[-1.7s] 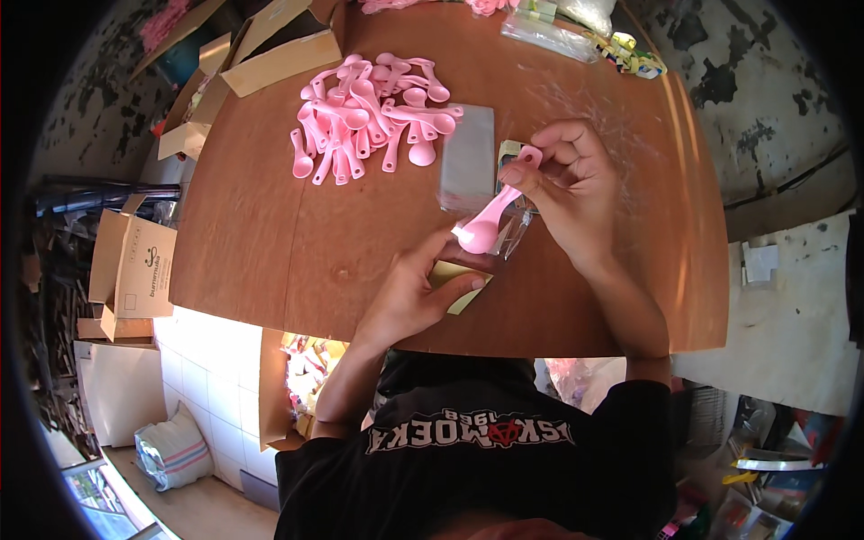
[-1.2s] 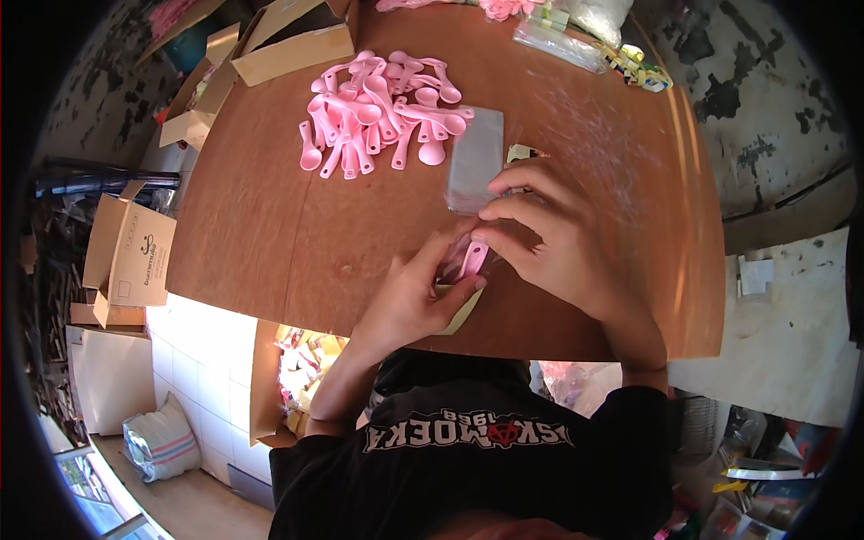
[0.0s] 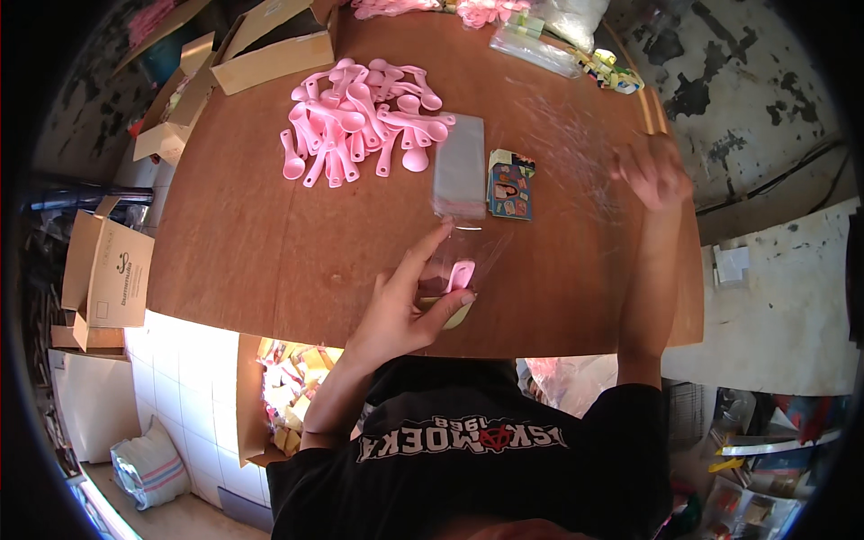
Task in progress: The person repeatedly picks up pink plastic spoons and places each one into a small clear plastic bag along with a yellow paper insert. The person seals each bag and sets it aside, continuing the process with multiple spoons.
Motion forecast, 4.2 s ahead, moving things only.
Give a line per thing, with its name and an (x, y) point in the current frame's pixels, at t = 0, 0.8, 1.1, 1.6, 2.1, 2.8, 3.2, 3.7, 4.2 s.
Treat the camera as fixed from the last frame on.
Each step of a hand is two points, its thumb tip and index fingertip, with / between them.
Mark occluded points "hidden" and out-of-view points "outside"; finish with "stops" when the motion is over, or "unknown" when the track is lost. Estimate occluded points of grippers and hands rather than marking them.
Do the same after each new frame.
pink plastic spoon: (459, 278) (452, 263) (459, 248) (481, 258) (451, 259) (450, 260) (451, 263) (450, 258) hidden
clear plastic bag: (462, 261) (459, 253) (456, 245) (457, 243) (441, 253) (442, 272) (446, 280) (444, 279) (303, 399)
yellow paper insert: (454, 313) (459, 291) (464, 274) (454, 271) (449, 290) (443, 293) (444, 295) (447, 295) (298, 413)
left hand: (465, 299)/(448, 229) (462, 276)/(442, 213) (471, 266)/(450, 204) (484, 286)/(442, 193) (457, 270)/(440, 213) (423, 258)/(430, 241) (412, 266)/(429, 255) (427, 280)/(429, 259) (299, 406)/(299, 363)
right hand: (668, 177)/(664, 182) (605, 162)/(614, 151) (569, 176)/(559, 152) (498, 232)/(508, 162) (474, 263)/(464, 224) (472, 250)/(463, 240) (479, 258)/(468, 254) (469, 275)/(464, 251) (471, 220)/(469, 209)

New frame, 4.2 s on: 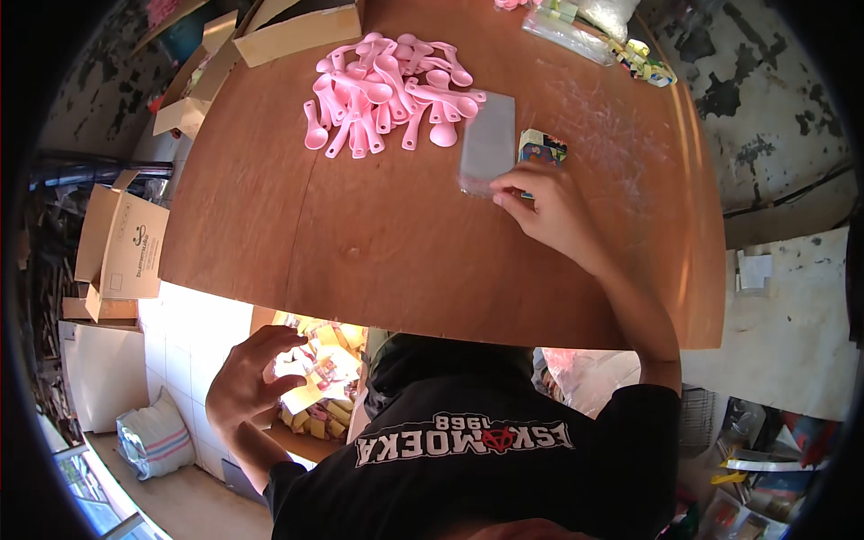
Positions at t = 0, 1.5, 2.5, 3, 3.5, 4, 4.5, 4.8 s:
pink plastic spoon: (445, 97) (445, 97) (445, 97) (445, 97) (433, 99) (483, 176) (524, 180) (536, 177)
clear plastic bag: (486, 146) (463, 248) (461, 265) (391, 245) (385, 248) (446, 248) (469, 250) (469, 241)
yellow paper insert: (539, 159) (531, 195) (460, 280) (386, 284) (382, 289) (438, 277) (457, 282) (457, 284)
left hand: (307, 384)/(309, 339) (456, 235)/(462, 229) (471, 267)/(474, 234) (408, 264)/(383, 208) (398, 267)/(374, 213) (458, 262)/(440, 199) (478, 250)/(465, 198) (476, 239)/(464, 200)
right hand: (498, 199)/(496, 188) (581, 187)/(581, 180) (491, 278)/(468, 257) (424, 153)/(410, 140) (435, 93)/(429, 62) (497, 167)/(510, 112) (539, 169)/(552, 122) (553, 164)/(568, 117)

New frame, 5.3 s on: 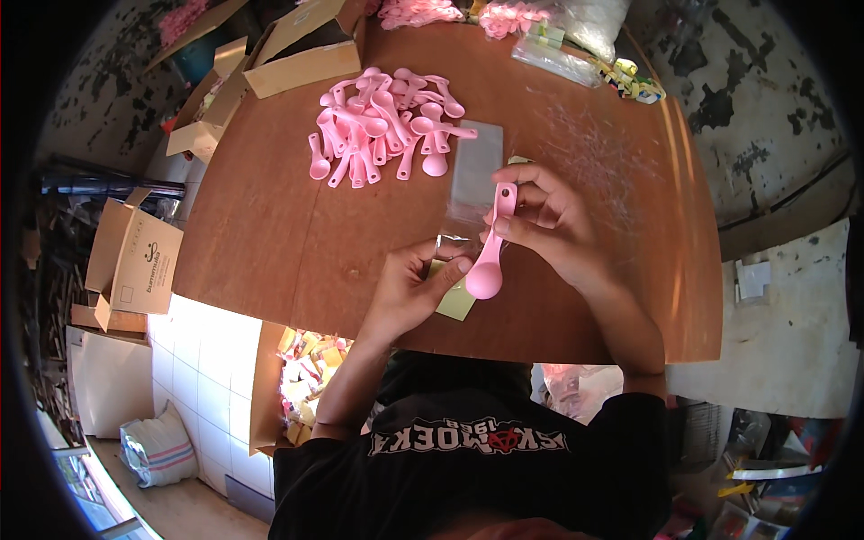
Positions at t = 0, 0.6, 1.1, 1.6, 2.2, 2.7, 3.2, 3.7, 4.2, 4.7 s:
pink plastic spoon: (494, 243) (535, 200) (525, 212) (504, 225) (489, 255) (488, 283) (438, 254) (467, 253) (427, 240) hidden
clear plastic bag: (458, 259) (486, 265) (484, 269) (483, 271) (478, 268) (490, 280) (440, 255) (458, 256) (451, 241) (459, 258)
yellow paper insert: (455, 293) (466, 293) (467, 293) (467, 299) (475, 292) (460, 287) (446, 283) (449, 274) (452, 266) (461, 274)
left hand: (468, 266)/(471, 256) (477, 270)/(479, 262) (479, 272)/(482, 264) (484, 276)/(486, 257) (488, 265)/(489, 229) (471, 291)/(485, 266) (445, 257)/(436, 223) (477, 280)/(458, 223) (460, 256)/(448, 212) (433, 234)/(448, 219)
right hand: (498, 225)/(494, 183) (552, 188)/(568, 142) (539, 199)/(551, 154) (518, 214)/(524, 172) (502, 235)/(503, 221) (518, 258)/(518, 254) (608, 163)/(606, 152) (490, 233)/(488, 218) (470, 229)/(469, 198) (483, 227)/(478, 216)

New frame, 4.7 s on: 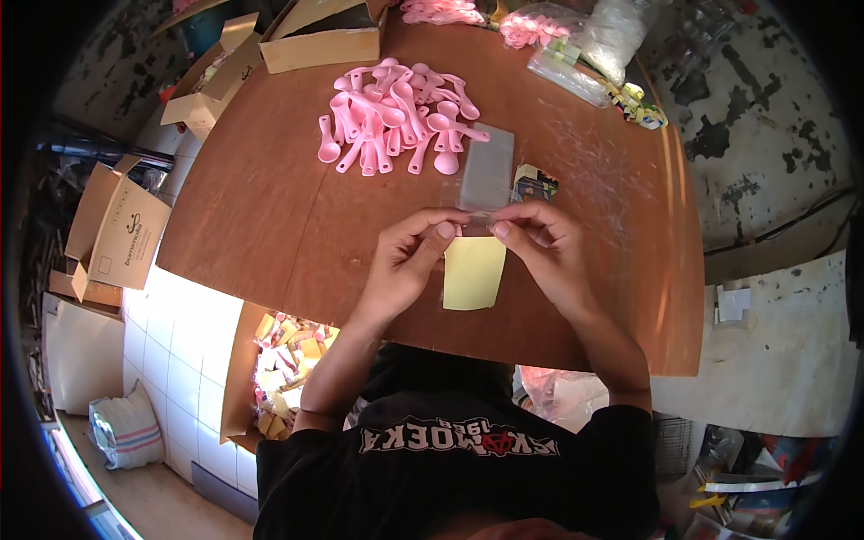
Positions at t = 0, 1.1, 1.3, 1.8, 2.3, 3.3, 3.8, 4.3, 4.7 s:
clear plastic bag: (473, 256) (464, 273) (447, 279) (355, 362) hidden hidden hidden hidden hidden
yellow paper insert: (473, 273) (464, 281) (444, 286) (353, 370) hidden hidden hidden hidden hidden
clear plastic bag: hidden hidden (488, 175) (488, 175) (488, 175) (476, 174) (477, 264) (441, 231) (444, 234)
left hand: (450, 230)/(464, 217) (444, 256)/(454, 236) (424, 266)/(431, 240) (323, 362)/(321, 340) (282, 381)/(280, 363) outside (446, 275)/(463, 257) (436, 252)/(435, 235) (438, 240)/(444, 225)
right hand: (500, 229)/(495, 218) (498, 280)/(503, 250) (626, 477)/(651, 441) outside (554, 349)/(565, 315) (489, 199)/(489, 199) (485, 275)/(486, 271) (537, 243)/(535, 220) (540, 233)/(538, 217)

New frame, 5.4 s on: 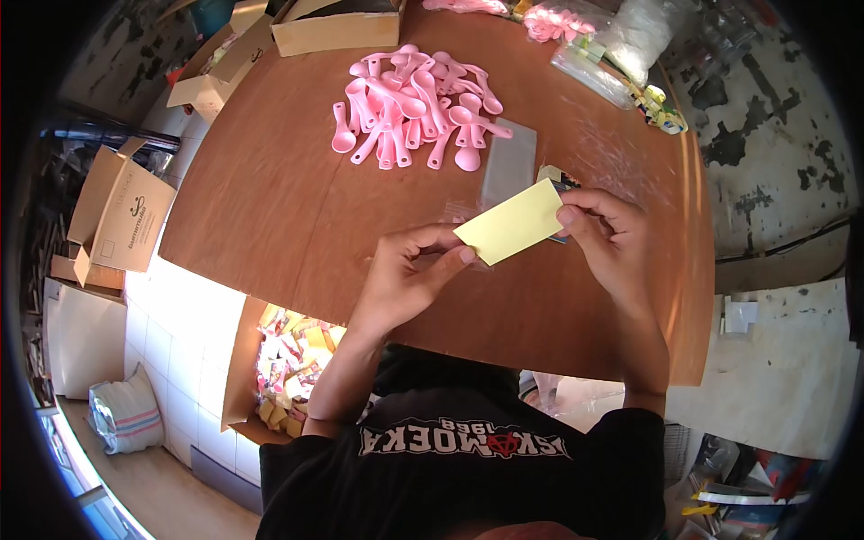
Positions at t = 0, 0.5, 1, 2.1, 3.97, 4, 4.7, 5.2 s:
pink plastic spoon: (482, 121) (482, 121) (482, 121) (482, 121) (505, 246) (506, 246) (541, 234) (532, 241)
clear plastic bag: (462, 243) (476, 257) (476, 261) (465, 269) (474, 284) (475, 284) (497, 277) (498, 278)
yellow paper insert: (510, 223) (524, 236) (525, 238) (460, 292) (471, 297) (472, 297) (495, 294) (493, 298)
left hand: (470, 254)/(478, 244) (484, 267)/(493, 257) (484, 270)/(491, 255) (484, 289)/(478, 226) (469, 250)/(462, 201) (470, 250)/(463, 203) (490, 253)/(487, 202) (489, 244)/(498, 202)
right hand: (567, 210)/(563, 197) (573, 221)/(570, 210) (571, 227)/(568, 215) (496, 277)/(485, 269) (506, 229)/(523, 199) (504, 232)/(523, 202) (544, 199)/(568, 179) (532, 211)/(556, 192)

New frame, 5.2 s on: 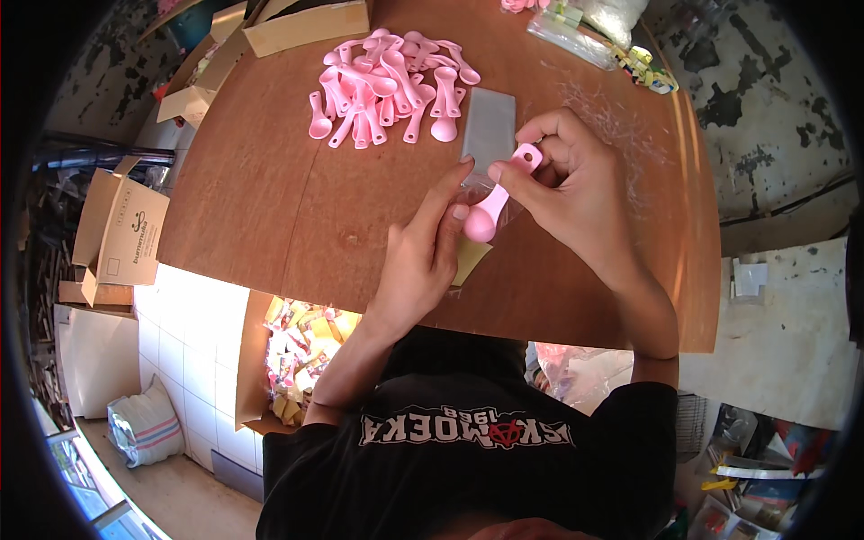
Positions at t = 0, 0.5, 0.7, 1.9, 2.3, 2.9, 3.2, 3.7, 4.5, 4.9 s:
pink plastic spoon: (499, 196) (488, 205) (471, 230) (472, 249) (475, 232) (469, 214) (463, 218) (464, 225) (461, 227) (446, 220)
clear plastic bag: (471, 240) (466, 239) (464, 241) (481, 229) (468, 216) (449, 203) (451, 213) (452, 245) (449, 244) (434, 250)
yellow paper insert: (470, 262) (462, 262) (457, 270) hidden hidden (451, 247) (451, 250) (452, 267) (451, 262) (438, 269)
left hand: (462, 207)/(466, 164) (456, 200)/(461, 155) (456, 208)/(457, 156) (430, 229)/(371, 160) (461, 224)/(400, 153) (473, 242)/(448, 166) (441, 218)/(438, 184) (421, 220)/(426, 203) (416, 232)/(427, 224) (413, 235)/(414, 209)
right hand: (500, 167)/(523, 145) (496, 192)/(513, 165) (490, 219)/(495, 204) (607, 136)/(605, 131) (485, 232)/(489, 213) (479, 211)/(479, 189) (478, 208)/(472, 202) (483, 220)/(475, 205) (474, 248)/(476, 228) (463, 241)/(460, 216)

